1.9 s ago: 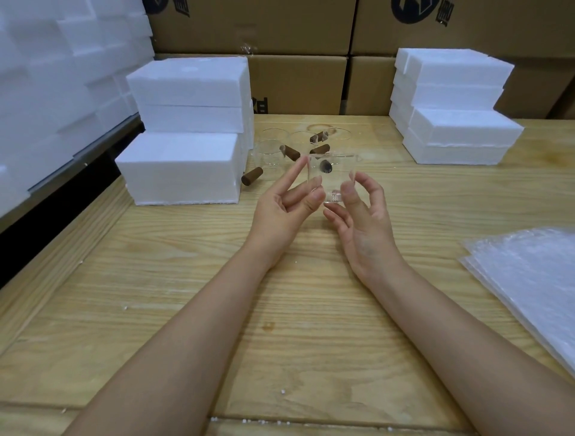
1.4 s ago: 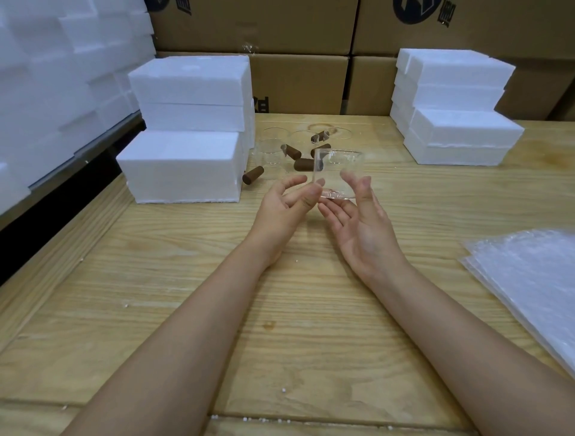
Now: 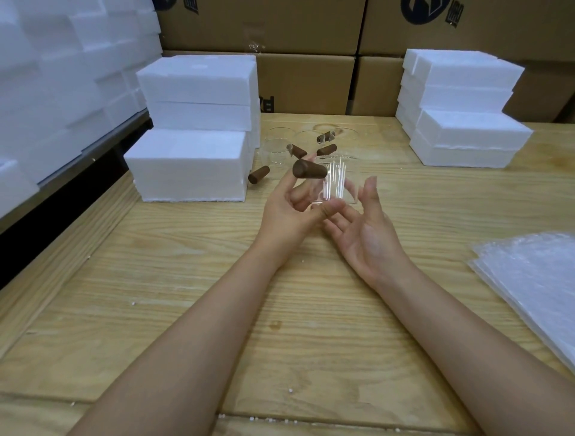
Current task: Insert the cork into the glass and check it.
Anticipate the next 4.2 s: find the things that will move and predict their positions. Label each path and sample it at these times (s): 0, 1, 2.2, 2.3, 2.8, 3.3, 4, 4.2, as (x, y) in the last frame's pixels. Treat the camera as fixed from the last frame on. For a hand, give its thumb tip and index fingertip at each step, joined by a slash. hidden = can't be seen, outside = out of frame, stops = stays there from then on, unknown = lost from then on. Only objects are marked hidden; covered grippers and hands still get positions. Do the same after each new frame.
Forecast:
clear glass cup with brown wooden handle: (334, 181) (333, 184) (337, 198) (337, 196) (333, 193) (323, 206) (327, 200) (328, 198)
left hand: (343, 206)/(319, 158) (321, 181)/(331, 187) (346, 209)/(325, 183) (349, 216)/(325, 184) (351, 217)/(320, 182) (316, 183)/(336, 196) (335, 204)/(321, 177) (345, 218)/(324, 171)
right hand: (368, 177)/(337, 179) (360, 178)/(328, 182) (384, 176)/(381, 191) (392, 173)/(379, 191) (382, 173)/(376, 193) (332, 195)/(342, 190) (352, 186)/(360, 190) (361, 183)/(366, 193)

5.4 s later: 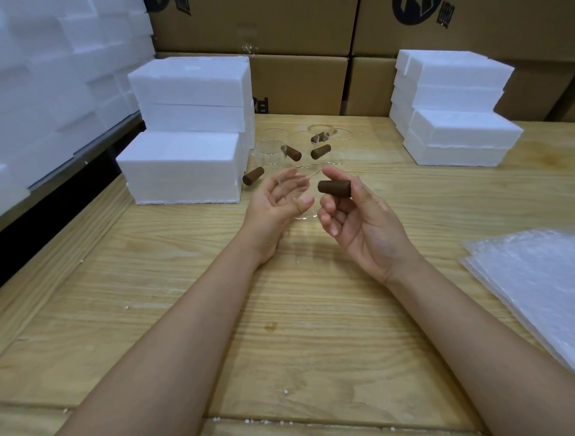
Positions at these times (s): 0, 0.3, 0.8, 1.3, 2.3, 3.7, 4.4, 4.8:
clear glass cup with brown wooden handle: (302, 191) (299, 189) (320, 194) (314, 191) (323, 194) (304, 204) (295, 200) (295, 200)
clear bubble wrap bag: (532, 283) (532, 283) (532, 283) (532, 283) (532, 283) (532, 283) (491, 213) (463, 163)
left hand: (309, 205)/(296, 176) (322, 210)/(286, 171) (321, 210)/(310, 169) (336, 210)/(303, 168) (334, 212)/(308, 167) (325, 211)/(291, 185) (307, 177)/(259, 152) (302, 183)/(295, 163)
right hand: (349, 177)/(319, 171) (349, 184)/(325, 187) (354, 191)/(346, 206) (353, 180)/(348, 190) (361, 199)/(356, 195) (343, 204)/(349, 184) unknown

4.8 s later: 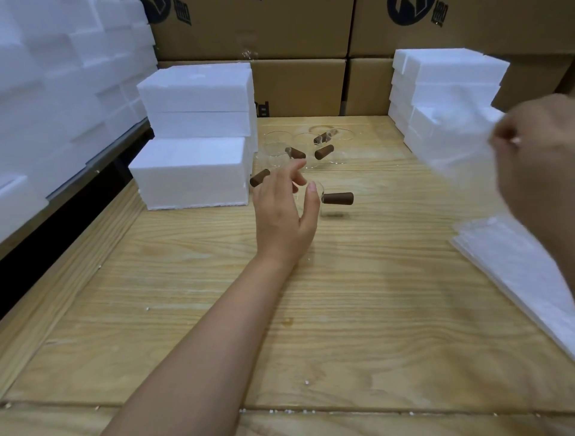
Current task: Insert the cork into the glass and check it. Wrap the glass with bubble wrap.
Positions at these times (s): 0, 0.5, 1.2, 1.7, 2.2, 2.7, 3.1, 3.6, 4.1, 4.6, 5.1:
clear glass cup with brown wooden handle: (307, 200) (307, 200) (307, 200) (304, 202) (316, 157) (342, 190) (347, 194) (358, 185) (359, 191) (350, 193) (342, 203)
clear bubble wrap bag: (467, 157) (376, 215) (388, 216) (401, 247) (378, 231) (342, 194) (339, 183) (357, 185) (356, 197) (364, 192) (359, 193)
left hand: (311, 182)/(303, 164) (346, 209)/(331, 196) (342, 211)/(369, 211) (347, 243)/(370, 245) (340, 227)/(351, 218) (326, 209)/(327, 174) (318, 205)/(327, 163) (300, 166)/(285, 146) (313, 183)/(294, 157) (338, 195)/(337, 176) (358, 183)/(341, 172)
right hand: (506, 133)/(500, 140) (405, 190)/(393, 192) (422, 183)/(418, 182) (326, 200)/(320, 191) (332, 162)/(334, 160) (363, 207)/(358, 201) (371, 205)/(372, 203) (377, 193)/(377, 190) (393, 203)/(376, 200) (367, 205)/(368, 194) (352, 214)/(344, 220)

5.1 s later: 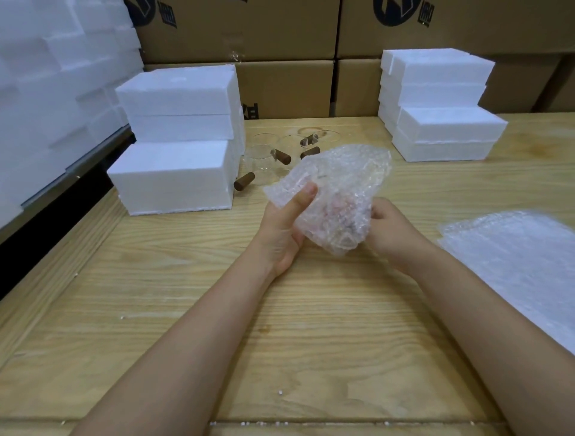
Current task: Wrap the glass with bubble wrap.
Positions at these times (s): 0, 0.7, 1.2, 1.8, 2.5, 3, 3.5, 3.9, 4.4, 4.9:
clear glass cup with brown wooden handle: (319, 207) (303, 206) (295, 200) (304, 196) (316, 208) (323, 221) (329, 221) (324, 219) (330, 221) (324, 218)
clear bubble wrap bag: (334, 196) (320, 188) (329, 166) (336, 154) (345, 173) (338, 196) (339, 209) (330, 215) (332, 217) (324, 213)
left hand: (330, 187)/(322, 174) (305, 168)/(307, 169) (287, 173)/(297, 170) (310, 177)/(298, 181) (322, 199)/(312, 185) (319, 200)/(321, 194) (337, 219)/(334, 199) (309, 213)/(319, 199) (334, 223)/(338, 198) (318, 219)/(332, 189)
right hand: (334, 217)/(326, 223) (347, 223)/(338, 232) (402, 160)/(382, 161) (349, 182)/(356, 175) (359, 177)/(361, 179) (343, 180)/(349, 193) (329, 208)/(330, 209) (331, 178)/(309, 199) (339, 210)/(333, 189) (329, 216)/(323, 188)

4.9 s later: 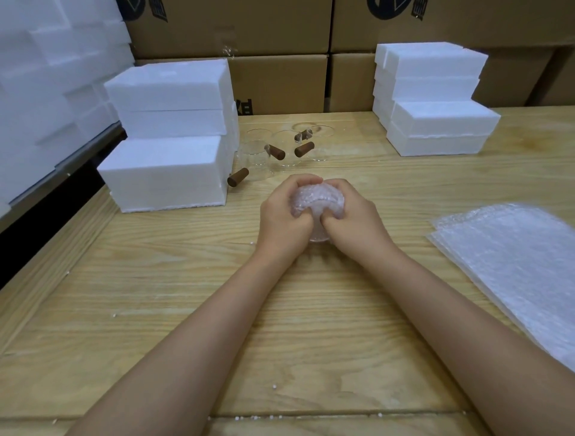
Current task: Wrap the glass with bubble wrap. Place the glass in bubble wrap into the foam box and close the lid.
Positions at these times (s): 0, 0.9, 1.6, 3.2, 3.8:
clear glass cup with brown wooden handle: (318, 213) (325, 205) (304, 192) (292, 194) (292, 194)
clear bubble wrap bag: (318, 209) (328, 203) (312, 192) (298, 192) (298, 192)
white foam box half: (445, 117) (445, 117) (445, 117) (445, 117) (439, 127)
left hand: (312, 213)/(326, 183) (331, 233)/(326, 175) (314, 194)/(300, 180) (413, 152)/(391, 126) (400, 162)/(390, 145)
right hand: (324, 210)/(317, 183) (333, 209)/(332, 190) (341, 186)/(344, 180) (511, 113)/(511, 132) (509, 114)/(487, 139)

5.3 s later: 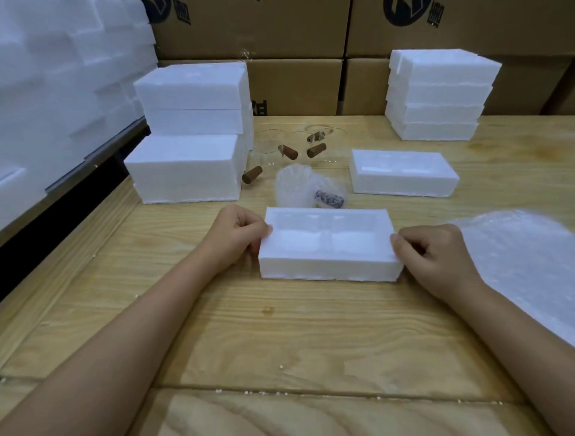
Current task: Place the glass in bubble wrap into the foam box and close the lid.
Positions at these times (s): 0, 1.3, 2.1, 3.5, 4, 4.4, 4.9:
clear glass cup with brown wooden handle: (297, 189) (310, 167) (308, 165) (300, 222) stops
clear bubble wrap bag: (305, 188) (317, 167) (313, 164) (307, 219) stops
white foam box half: (403, 173) (403, 173) (403, 173) (403, 173) (403, 173) (399, 170) (379, 144)
left hand: (270, 230)/(252, 248) (298, 189)/(291, 148) (291, 134)/(290, 159) (290, 225)/(283, 206) (290, 245)/(281, 215) (270, 162)/(284, 169) (271, 168)/(278, 170)
right hand: (394, 231)/(421, 259) (344, 176)/(340, 169) (354, 141)/(361, 185) (340, 215)/(351, 222) (337, 233)/(358, 228) (376, 173)/(386, 149) (370, 164)/(368, 156)

